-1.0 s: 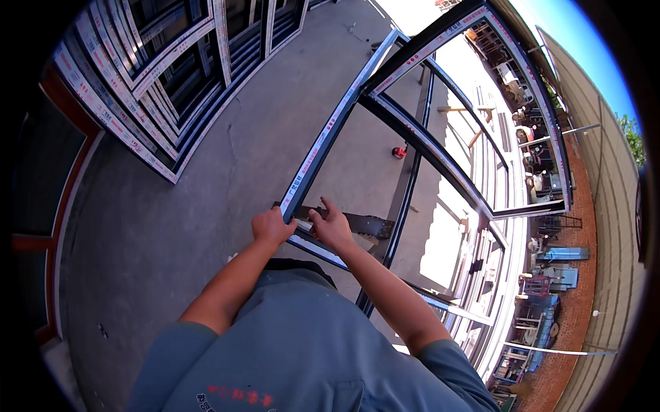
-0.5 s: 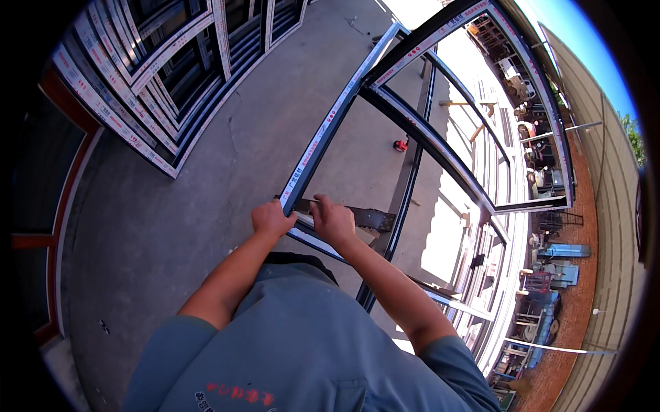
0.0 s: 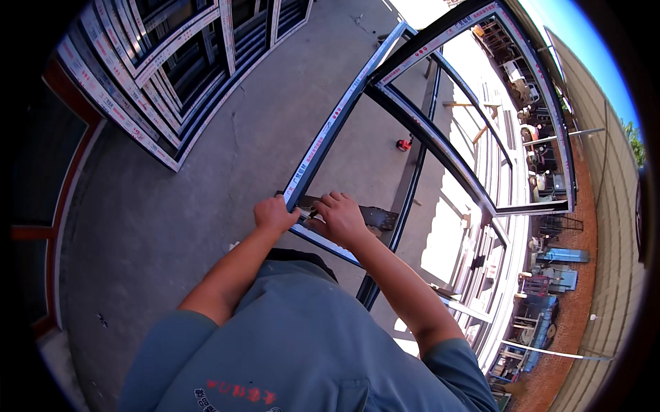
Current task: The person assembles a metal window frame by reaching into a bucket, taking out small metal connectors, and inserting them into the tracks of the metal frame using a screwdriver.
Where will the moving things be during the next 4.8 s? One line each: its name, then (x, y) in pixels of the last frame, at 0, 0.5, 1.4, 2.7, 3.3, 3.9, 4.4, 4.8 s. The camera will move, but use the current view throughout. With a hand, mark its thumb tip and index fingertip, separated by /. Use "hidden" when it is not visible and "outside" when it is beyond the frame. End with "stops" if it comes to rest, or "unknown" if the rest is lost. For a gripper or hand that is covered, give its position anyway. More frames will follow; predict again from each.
right hand: (318, 221)/(314, 204) (321, 221)/(320, 201) (318, 194)/(325, 189) (317, 205)/(329, 189) (320, 203)/(322, 196) (312, 205)/(325, 191) (320, 219)/(322, 211) (318, 207)/(321, 197)

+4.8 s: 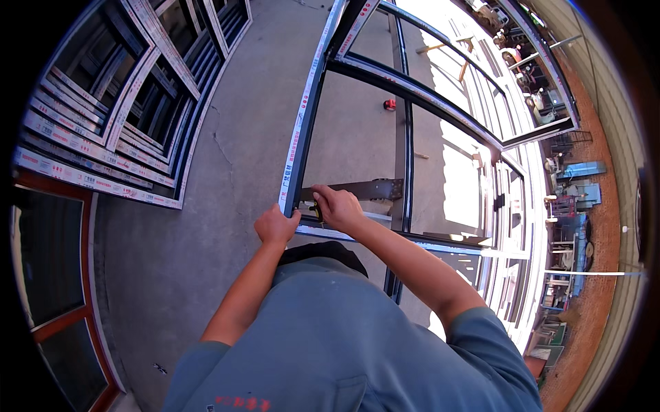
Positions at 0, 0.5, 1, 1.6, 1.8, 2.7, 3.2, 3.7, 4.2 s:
right hand: (315, 203)/(316, 192) (309, 192)/(316, 187) (310, 214)/(306, 206) (315, 201)/(317, 193) (323, 206)/(316, 196) (326, 216)/(318, 200) (325, 220)/(317, 205) (309, 198)/(318, 193) (322, 216)/(314, 208)

